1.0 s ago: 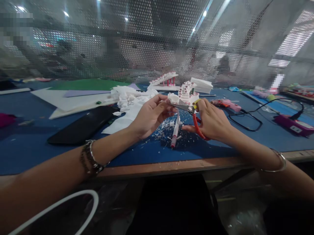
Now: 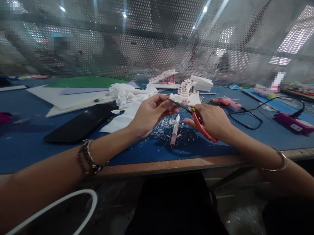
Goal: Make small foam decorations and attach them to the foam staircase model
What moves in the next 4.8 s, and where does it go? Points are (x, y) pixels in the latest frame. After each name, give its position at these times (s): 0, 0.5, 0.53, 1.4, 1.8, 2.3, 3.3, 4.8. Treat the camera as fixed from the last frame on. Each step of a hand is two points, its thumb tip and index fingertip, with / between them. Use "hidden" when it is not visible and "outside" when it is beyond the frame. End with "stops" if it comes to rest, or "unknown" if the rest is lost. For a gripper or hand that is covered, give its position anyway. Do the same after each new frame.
scissors with red and yellow handles: (195, 117) (195, 118) (195, 118) (195, 118) (196, 118) (194, 120) (203, 107) (195, 111)
left hand: (173, 100)/(171, 102) (174, 102)/(170, 102) (174, 102)/(170, 102) (172, 102)/(171, 104) (172, 105)/(170, 105) (176, 108)/(173, 109) (175, 108)/(173, 105) (171, 101)/(167, 99)
right hand: (183, 120)/(196, 116) (183, 118)/(199, 122) (183, 119)/(199, 122) (183, 123)/(198, 119) (186, 118)/(200, 120) (182, 123)/(198, 121) (192, 111)/(202, 114) (188, 118)/(197, 116)

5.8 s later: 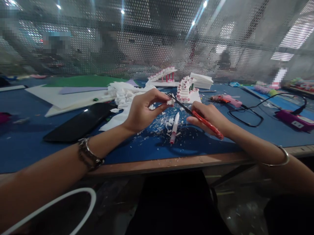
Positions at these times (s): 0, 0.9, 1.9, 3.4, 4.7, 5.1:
scissors with red and yellow handles: (196, 116) (204, 120) hidden hidden (199, 118) (199, 118)
white marker with pink cap: (175, 129) (175, 129) (175, 129) (175, 131) (190, 115) (189, 115)
small white foam decoration: (170, 102) (172, 105) (175, 108) (176, 111) hidden hidden
left hand: (169, 106)/(170, 101) (173, 109)/(170, 105) (177, 111)/(175, 103) (175, 119)/(177, 114) unknown
right hand: (186, 119)/(196, 117) (197, 116)/(204, 116) (176, 112)/(172, 109) (179, 125)/(172, 123) (187, 117)/(185, 116) (187, 116)/(184, 116)

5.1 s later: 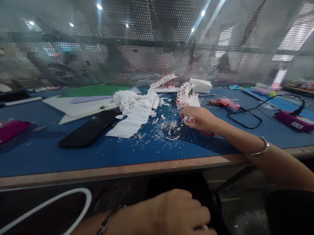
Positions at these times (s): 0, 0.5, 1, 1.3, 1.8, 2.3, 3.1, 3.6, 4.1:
white marker with pink cap: (188, 118) (200, 107) (202, 98) (197, 98) (196, 107) (200, 115) (200, 118) (196, 104) (199, 99)
left hand: outside (177, 123)/(182, 123) (173, 127)/(178, 125) (170, 126)/(171, 125) (171, 128)/(173, 126) (170, 125)/(172, 128) (169, 125)/(172, 128) (170, 126)/(174, 123) (197, 120)/(196, 122)
right hand: (185, 119)/(183, 119) (190, 107)/(189, 106) (188, 97)/(184, 98) (183, 97)/(180, 100) (179, 107)/(180, 112) (179, 117)/(180, 121) (178, 117)/(180, 121) (182, 99)/(180, 99) (185, 91)/(184, 91)

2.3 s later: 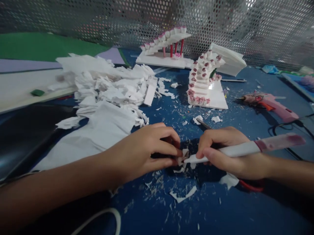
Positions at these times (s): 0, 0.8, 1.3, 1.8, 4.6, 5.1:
white marker with pink cap: (244, 149) (249, 164) (260, 140) (299, 147) hidden hidden
left hand: (178, 159)/(182, 161) (177, 156)/(182, 160) (179, 162)/(185, 152) (243, 169)/(231, 159) (230, 135)/(222, 139) unknown
right hand: (201, 153)/(203, 160) (202, 160)/(205, 170) (221, 118)/(214, 116) (249, 107)/(244, 104) unknown

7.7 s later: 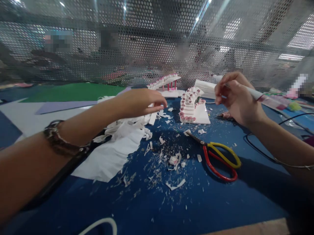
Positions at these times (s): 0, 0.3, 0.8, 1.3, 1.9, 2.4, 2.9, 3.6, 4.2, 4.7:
white marker with pink cap: (254, 93) (230, 126) (218, 130) (215, 128) (211, 138) (212, 143) (212, 148) (212, 153) (212, 154) (212, 156)
small white foam decoration: (174, 160) (174, 160) (171, 150) (164, 126) (178, 163) stops
left hand: (163, 109)/(165, 109) (176, 171)/(182, 154) (172, 155)/(178, 137) (165, 128)/(167, 118) (175, 167)/(182, 160) (175, 165)/(180, 164) (175, 164)/(179, 166) stops
right hand: (229, 83)/(222, 86) (210, 121)/(194, 135) (196, 128)/(190, 122) (193, 122)/(191, 120) (198, 134)/(182, 139) (188, 150)/(188, 161) (187, 154)/(187, 166) (185, 156)/(188, 169) (187, 156)/(190, 168) (188, 158)/(189, 169)

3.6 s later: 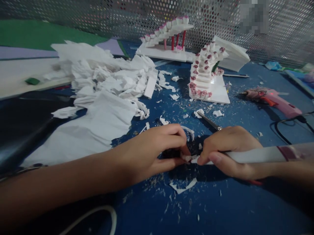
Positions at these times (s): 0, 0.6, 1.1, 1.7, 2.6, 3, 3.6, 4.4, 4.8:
white marker with pink cap: (255, 156) (257, 158) (260, 164) (259, 161) (258, 161) (258, 161) (259, 156) (261, 160) (261, 160)
right hand: (205, 154)/(204, 169) (209, 155)/(207, 169) (211, 159)/(207, 171) (209, 157)/(207, 170) (209, 158)/(206, 169) (208, 157)/(206, 169) (211, 150)/(205, 165) (212, 157)/(205, 169) (213, 155)/(207, 171)

